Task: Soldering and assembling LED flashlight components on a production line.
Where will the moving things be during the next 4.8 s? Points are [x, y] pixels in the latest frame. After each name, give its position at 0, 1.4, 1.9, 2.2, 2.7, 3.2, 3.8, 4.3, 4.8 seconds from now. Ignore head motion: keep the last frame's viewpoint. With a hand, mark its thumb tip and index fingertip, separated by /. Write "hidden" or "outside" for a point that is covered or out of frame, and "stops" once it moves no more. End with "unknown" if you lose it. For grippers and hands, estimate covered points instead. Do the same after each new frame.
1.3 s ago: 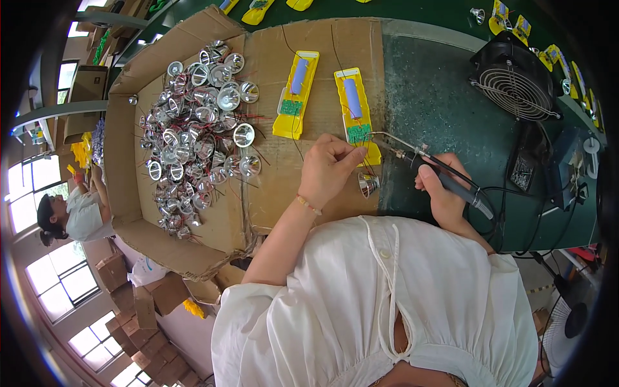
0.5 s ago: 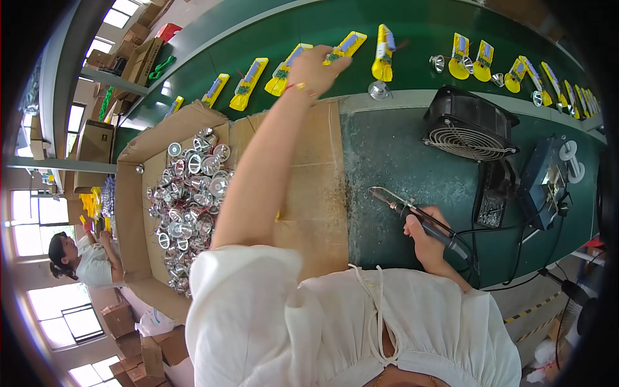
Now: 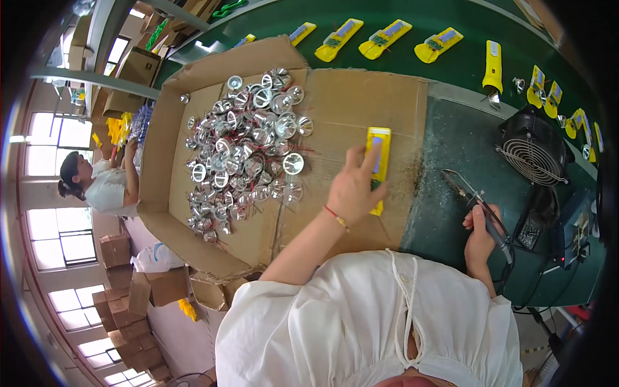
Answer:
soldering iron: [486, 219] [435, 231] [438, 230] [439, 231] [440, 231] [448, 234] stops
left hand: [383, 182]/[374, 142] [364, 195]/[359, 199] [365, 194]/[359, 198] [364, 193]/[359, 198] [363, 194]/[359, 199] [351, 195]/[347, 193] [360, 220]/[359, 214] [362, 223]/[364, 215] [363, 228]/[367, 220]
right hand: [477, 206]/[477, 206] [414, 220]/[420, 216] [419, 218]/[424, 215] [417, 219]/[422, 214] [419, 217]/[423, 214] [430, 220]/[433, 215] [430, 225]/[433, 221] stops

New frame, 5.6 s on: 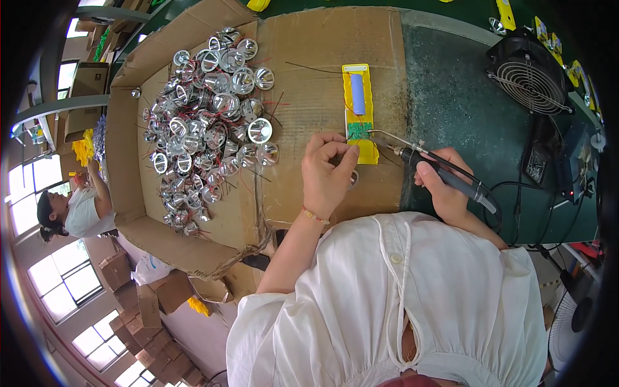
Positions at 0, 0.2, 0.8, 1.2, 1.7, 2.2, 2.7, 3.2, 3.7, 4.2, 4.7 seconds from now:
soldering iron: [448, 175] [452, 176] [457, 176] [470, 172] [479, 168] [471, 170] [470, 168] [471, 168] [486, 159] [491, 178] [468, 186]
yellow flashlight housing: [359, 114] [359, 114] [359, 114] [360, 112] [387, 51] outside stops
yellow flashlight housing: outside outside outside outside outside outside [434, 14] [357, 54] [378, 112] stops
yellow flashlight housing: outside outside outside outside outside outside outside [304, 47] [276, 52] stops
silver LED reflector with wires: [353, 178] [354, 178] [354, 178] [355, 176] [382, 111] outside stops
silver LED reflector with wires: [259, 131] [259, 131] [259, 131] [259, 131] [259, 131] [259, 131] [259, 131] [259, 131] [260, 128] [312, 153] [359, 180]
left hand: [354, 148]/[351, 147] [355, 148]/[351, 147] [354, 148]/[351, 147] [353, 147]/[350, 146] [362, 82]/[354, 88] outside [428, 2]/outside [337, 67]/[335, 65] [297, 135]/[284, 128] [293, 147]/[288, 145] [362, 154]/[359, 154]
right hand: [419, 164]/[424, 160] [425, 162]/[429, 158] [432, 162]/[435, 156] [451, 159]/[452, 155] [459, 153]/[463, 149] [456, 158]/[463, 153] [454, 157]/[462, 150] [455, 160]/[462, 155] [473, 146]/[474, 142] [475, 163]/[476, 158] [442, 174]/[447, 165]

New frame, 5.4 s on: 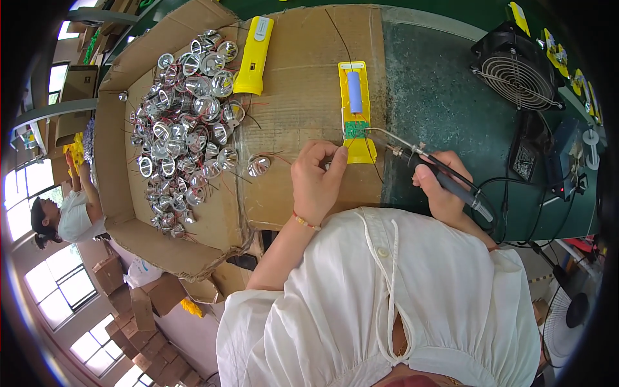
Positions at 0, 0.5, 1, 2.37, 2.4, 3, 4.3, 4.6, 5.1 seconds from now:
soldering iron: [445, 180] [443, 177] [441, 172] [455, 166] [455, 165] [467, 159] [463, 176] [462, 178] [432, 176]
yellow flashlight housing: outside outside outside outside outside [352, 92] [350, 106] stops
left hand: [342, 150]/[338, 152] [346, 148]/[342, 152] [351, 149]/[346, 154] outside outside [358, 129]/[339, 93] [278, 168]/[266, 148] [281, 158]/[281, 150] [338, 136]/[333, 139]
right hand: [419, 166]/[423, 160] [418, 164]/[423, 159] [411, 159]/[415, 154] [434, 151]/[439, 148] [433, 151]/[439, 148] [450, 147]/[452, 142] [441, 159]/[442, 154] [439, 162]/[441, 156] [405, 165]/[411, 156]

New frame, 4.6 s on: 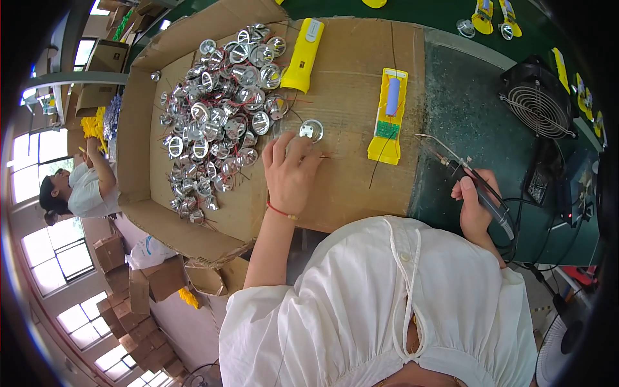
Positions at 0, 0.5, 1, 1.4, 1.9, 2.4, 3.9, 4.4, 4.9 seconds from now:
soldering iron: [483, 193] [457, 188] [466, 186] [469, 187] [463, 183] [462, 176] [476, 189] [486, 183] [490, 188]
yellow flashlight housing: [375, 3] [375, 3] [375, 3] [375, 3] [375, 3] hidden outside [380, 110] [380, 110]
silver LED reflector with wires: hidden hidden hidden hidden [372, 167] [372, 170] [448, 18] stops
left hand: [318, 156]/[320, 149] [375, 142]/[370, 144] [378, 142]/[373, 142] [379, 149]/[371, 142] [375, 142]/[369, 146] [380, 141]/[373, 148] [420, 7]/outside [337, 126]/[328, 104] [335, 146]/[334, 142]
right hand: [464, 177]/[465, 171] [434, 176]/[439, 168] [443, 171]/[447, 166] [446, 171]/[448, 167] [438, 168]/[442, 163] [436, 159]/[438, 157] [460, 176]/[468, 174] [472, 170]/[476, 168] [475, 170]/[476, 165]

